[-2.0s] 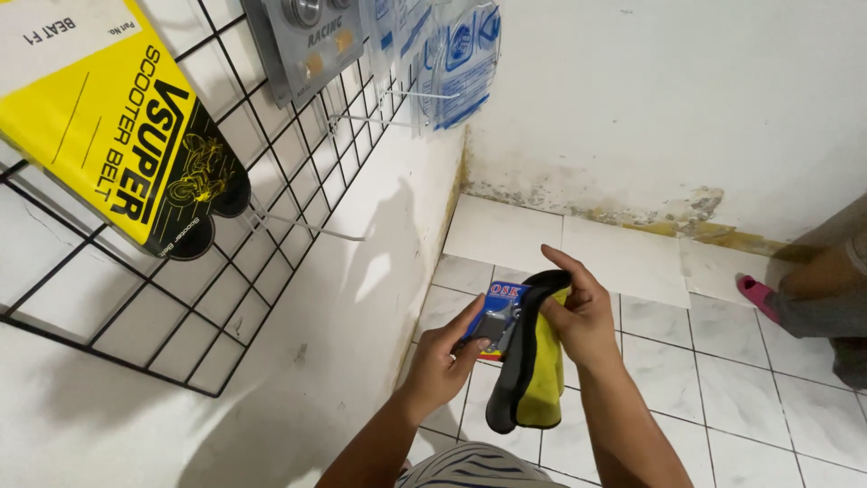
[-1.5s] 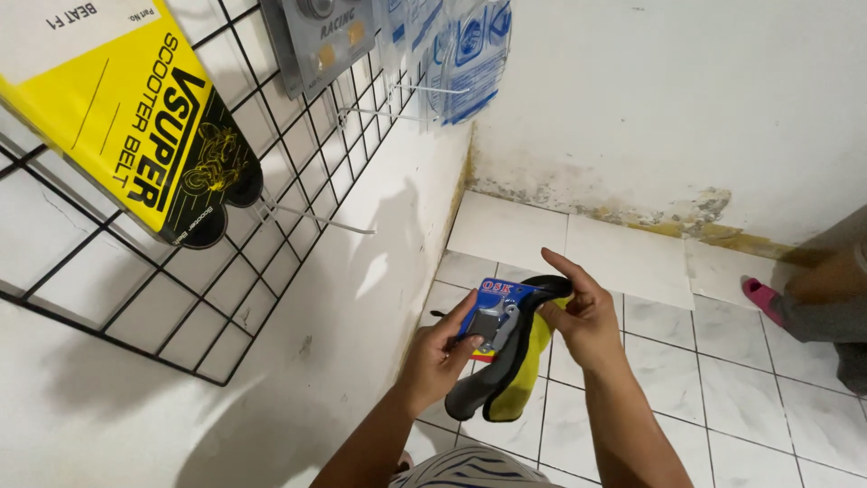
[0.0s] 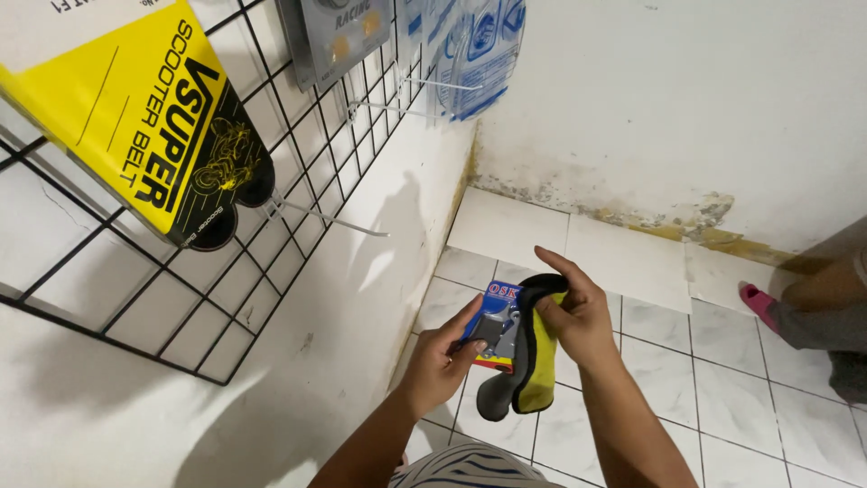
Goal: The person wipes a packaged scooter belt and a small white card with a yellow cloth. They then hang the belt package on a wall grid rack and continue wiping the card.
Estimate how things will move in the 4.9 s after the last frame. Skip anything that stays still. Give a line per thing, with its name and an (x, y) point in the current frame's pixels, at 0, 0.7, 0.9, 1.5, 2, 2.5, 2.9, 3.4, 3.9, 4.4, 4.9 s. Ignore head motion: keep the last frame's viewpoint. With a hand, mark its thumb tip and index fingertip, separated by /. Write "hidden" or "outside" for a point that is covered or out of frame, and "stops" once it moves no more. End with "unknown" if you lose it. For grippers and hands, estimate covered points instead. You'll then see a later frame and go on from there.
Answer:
blue OSK brake pad package: (496, 325) (497, 322) (495, 312) (496, 296) (496, 298) (493, 294) (495, 294) (501, 300) (498, 303) (503, 299) (495, 302)
yellow and gray cloth: (530, 350) (524, 352) (534, 342) (520, 335) (512, 334) (513, 328) (518, 330) (532, 333) (515, 333) (521, 339) (516, 333)
left hand: (480, 348)/(482, 296) (477, 343)/(485, 292) (480, 333)/(483, 288) (482, 318)/(482, 273) (483, 320)/(484, 275) (481, 317)/(480, 272) (481, 318)/(476, 272) (492, 327)/(482, 274) (488, 328)/(494, 288) (484, 322)/(485, 278) (487, 326)/(492, 287)
right hand: (539, 304)/(539, 255) (536, 316)/(537, 252) (536, 301)/(542, 247) (533, 301)/(541, 249) (533, 298)/(540, 242) (530, 297)/(535, 238) (529, 297)/(537, 233) (545, 286)/(546, 238) (533, 302)/(545, 238) stops

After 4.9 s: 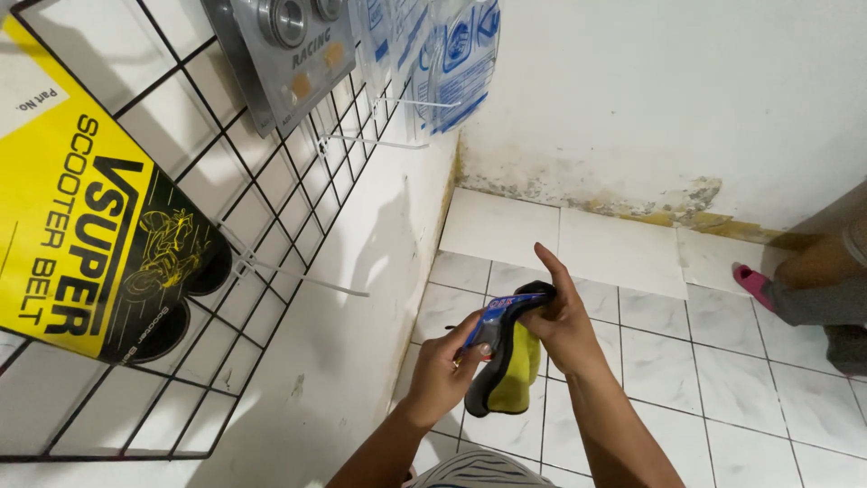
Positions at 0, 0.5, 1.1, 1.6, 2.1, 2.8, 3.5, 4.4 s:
blue OSK brake pad package: (489, 327) (490, 321) (487, 308) (488, 298) (484, 296) (469, 283) (488, 294) (456, 334)
yellow and gray cloth: (513, 357) (517, 357) (509, 342) (513, 353) (496, 349) (481, 351) (482, 376) (481, 390)
left hand: (483, 352)/(484, 311) (480, 348)/(472, 295) (477, 331)/(485, 304) (472, 321)/(473, 289) (464, 325)/(462, 291) (454, 314)/(444, 278) (471, 328)/(467, 288) (453, 368)/(460, 336)
right hand: (525, 325)/(535, 249) (526, 315)/(542, 238) (526, 305)/(546, 231) (520, 304)/(532, 256) (518, 306)/(522, 269) (504, 325)/(509, 268) (490, 342)/(536, 277) (511, 336)/(537, 280)

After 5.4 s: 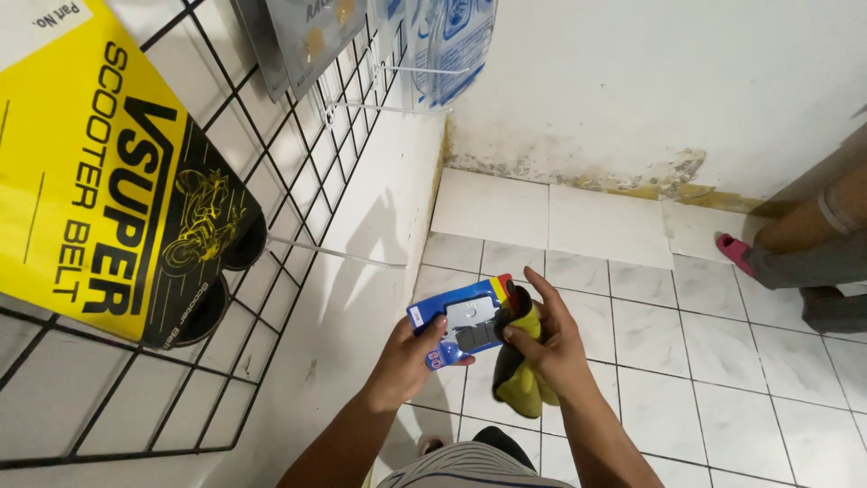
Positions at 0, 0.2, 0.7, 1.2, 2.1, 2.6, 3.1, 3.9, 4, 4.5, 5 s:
blue OSK brake pad package: (463, 321) (469, 325) (469, 331) (471, 345) (475, 337) (480, 327) (473, 303) (471, 309) (468, 307) (469, 307) (477, 311)
yellow and gray cloth: (518, 359) (516, 350) (511, 375) (508, 374) (511, 359) (518, 340) (503, 340) (502, 334) (501, 332) (503, 319) (507, 331)
left hand: (443, 323)/(453, 313) (450, 329)/(463, 319) (462, 338)/(468, 330) (461, 347)/(466, 339) (471, 343)/(475, 331) (475, 329)/(481, 321) (466, 312)/(469, 303) (471, 312)/(476, 302) (466, 311)/(470, 302) (469, 314)/(473, 307) (475, 317)/(481, 314)
right hand: (508, 338)/(524, 271) (517, 320)/(525, 277) (516, 325)/(529, 274) (511, 338)/(523, 277) (516, 309)/(526, 263) (518, 298)/(522, 250) (513, 309)/(527, 253) (509, 290)/(520, 240) (507, 284)/(517, 238) (508, 290)/(529, 233) (520, 293)/(541, 241)

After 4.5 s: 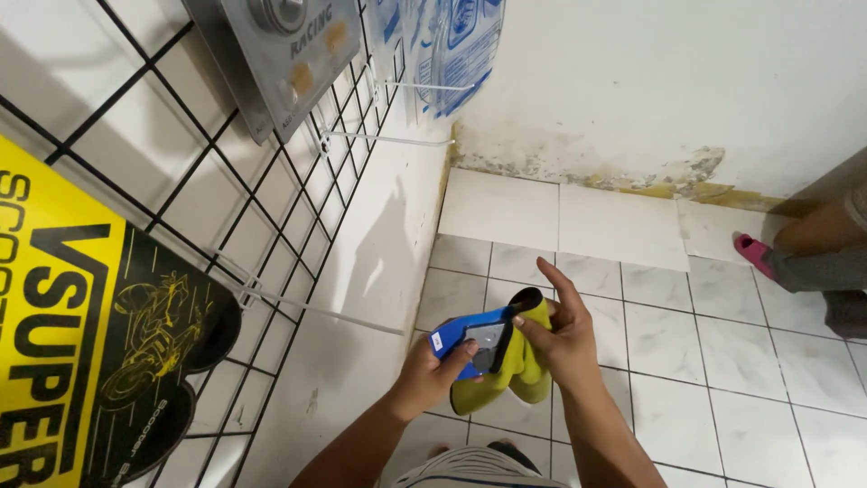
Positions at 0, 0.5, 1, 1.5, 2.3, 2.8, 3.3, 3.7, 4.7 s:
blue OSK brake pad package: (475, 342) (484, 346) (484, 342) (508, 387) (506, 373) (499, 366) (512, 378) (507, 372) (498, 376)
yellow and gray cloth: (512, 357) (516, 370) (523, 388) (548, 408) (549, 407) (537, 416) (551, 406) (543, 410) (534, 399)
left hand: (475, 350)/(480, 341) (482, 353)/(488, 349) (474, 352)/(482, 342) (510, 397)/(517, 382) (499, 387)/(506, 370) (491, 379)/(500, 364) (487, 410)/(503, 360) (504, 393)/(503, 373) (498, 385)/(495, 381)
right hand: (518, 325)/(541, 262) (530, 329)/(554, 273) (531, 351)/(553, 295) (552, 364)/(568, 303) (554, 377)/(576, 317) (545, 371)/(562, 308) (553, 359)/(562, 307) (528, 376)/(527, 318) (537, 351)/(534, 304)

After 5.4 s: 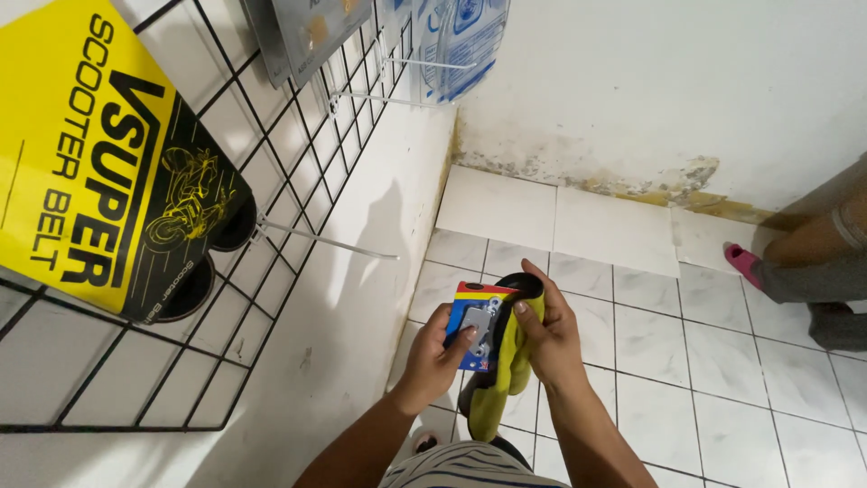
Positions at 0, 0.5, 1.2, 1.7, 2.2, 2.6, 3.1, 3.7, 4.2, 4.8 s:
blue OSK brake pad package: (477, 324) (482, 341) (479, 306) (483, 317) (465, 295) (489, 320) (499, 336) (506, 269) (506, 266) (530, 248)
yellow and gray cloth: (505, 355) (509, 357) (495, 366) (502, 364) (482, 369) (512, 355) (546, 350) (499, 299) (499, 307) (515, 313)
left hand: (473, 334)/(473, 316) (488, 347)/(485, 336) (471, 316)/(472, 300) (477, 324)/(477, 307) (459, 303)/(455, 291) (486, 349)/(478, 316) (462, 319)/(487, 321) (471, 310)/(474, 270) (461, 307)/(482, 267) (478, 314)/(493, 270)
right hand: (516, 307)/(523, 265) (509, 329)/(517, 268) (516, 314)/(504, 287) (521, 306)/(517, 270) (495, 323)/(500, 288) (523, 303)/(545, 265) (542, 285)/(540, 283) (488, 328)/(486, 291) (466, 359)/(475, 303) (501, 312)/(512, 257)

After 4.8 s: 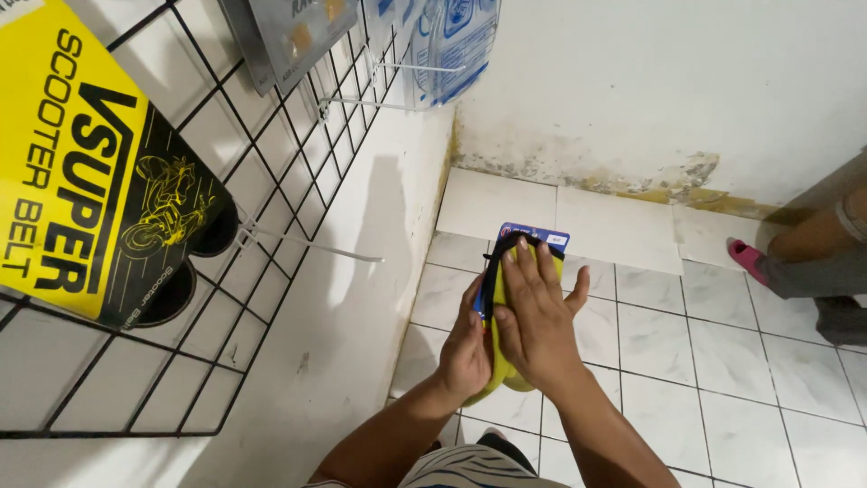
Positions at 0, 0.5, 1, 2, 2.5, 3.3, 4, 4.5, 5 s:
blue OSK brake pad package: (522, 244) (492, 258) (498, 256) (509, 258) (493, 270) (473, 271) (479, 265) (483, 260) (455, 260)
yellow and gray cloth: (507, 309) (484, 310) (485, 309) (486, 330) (474, 321) (479, 309) (491, 289) (489, 302) (468, 344)
left hand: (471, 311)/(486, 267) (442, 293)/(470, 257) (435, 299)/(480, 264) (436, 318)/(481, 281) (422, 315)/(470, 280) (420, 306)/(454, 273) unknown
right hand: (493, 308)/(503, 253) (472, 334)/(467, 289) (477, 329)/(470, 283) (479, 334)/(464, 290) (466, 347)/(456, 303) (468, 331)/(490, 277) (456, 302)/(487, 270) (458, 336)/(444, 301) (482, 339)/(452, 313)

